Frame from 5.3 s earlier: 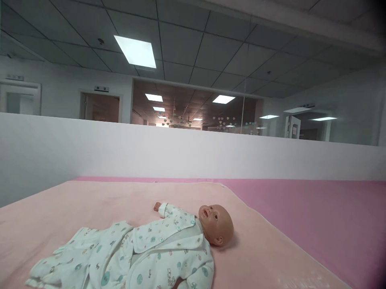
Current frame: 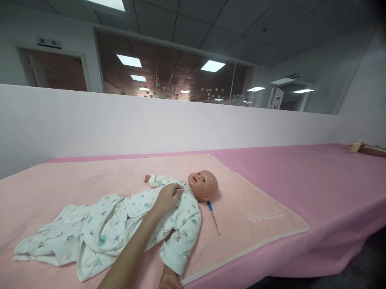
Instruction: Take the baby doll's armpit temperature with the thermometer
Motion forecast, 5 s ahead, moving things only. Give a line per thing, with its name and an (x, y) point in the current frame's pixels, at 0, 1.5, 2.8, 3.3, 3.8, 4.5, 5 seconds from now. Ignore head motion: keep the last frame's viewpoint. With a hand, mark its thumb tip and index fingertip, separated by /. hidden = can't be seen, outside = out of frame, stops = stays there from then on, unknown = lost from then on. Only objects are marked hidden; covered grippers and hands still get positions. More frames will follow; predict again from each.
left hand: (181, 190)/(185, 190) (176, 191)/(183, 192) (180, 194)/(184, 193) (182, 190)/(182, 194) (180, 197)/(182, 191) (168, 199)/(175, 190) (168, 199)/(171, 197)

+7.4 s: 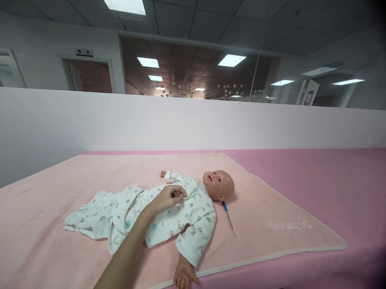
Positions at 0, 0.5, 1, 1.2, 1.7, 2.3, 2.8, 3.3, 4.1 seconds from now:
left hand: (183, 199)/(186, 199) (185, 194)/(186, 190) (183, 202)/(185, 196) (177, 206)/(179, 196) (170, 210)/(174, 203) (166, 206)/(169, 208) (165, 207)/(170, 208) (165, 205)/(172, 200) (164, 205)/(170, 199)
right hand: (189, 191)/(194, 195) (210, 196)/(218, 196) (187, 194)/(190, 197) (172, 206)/(173, 207) (189, 190)/(190, 195) (210, 195)/(207, 195) (177, 207)/(175, 210) (190, 187)/(192, 193) (165, 225)/(159, 229)

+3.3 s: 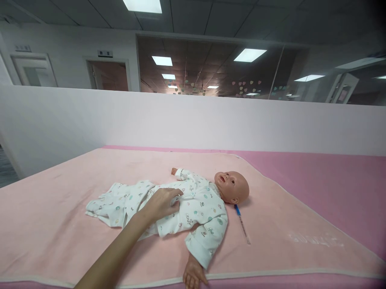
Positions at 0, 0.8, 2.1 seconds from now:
left hand: (175, 202)/(182, 198) (175, 202)/(181, 196) (177, 198)/(173, 204)
right hand: (201, 187)/(202, 193) (174, 221)/(168, 224) (216, 195)/(222, 197)

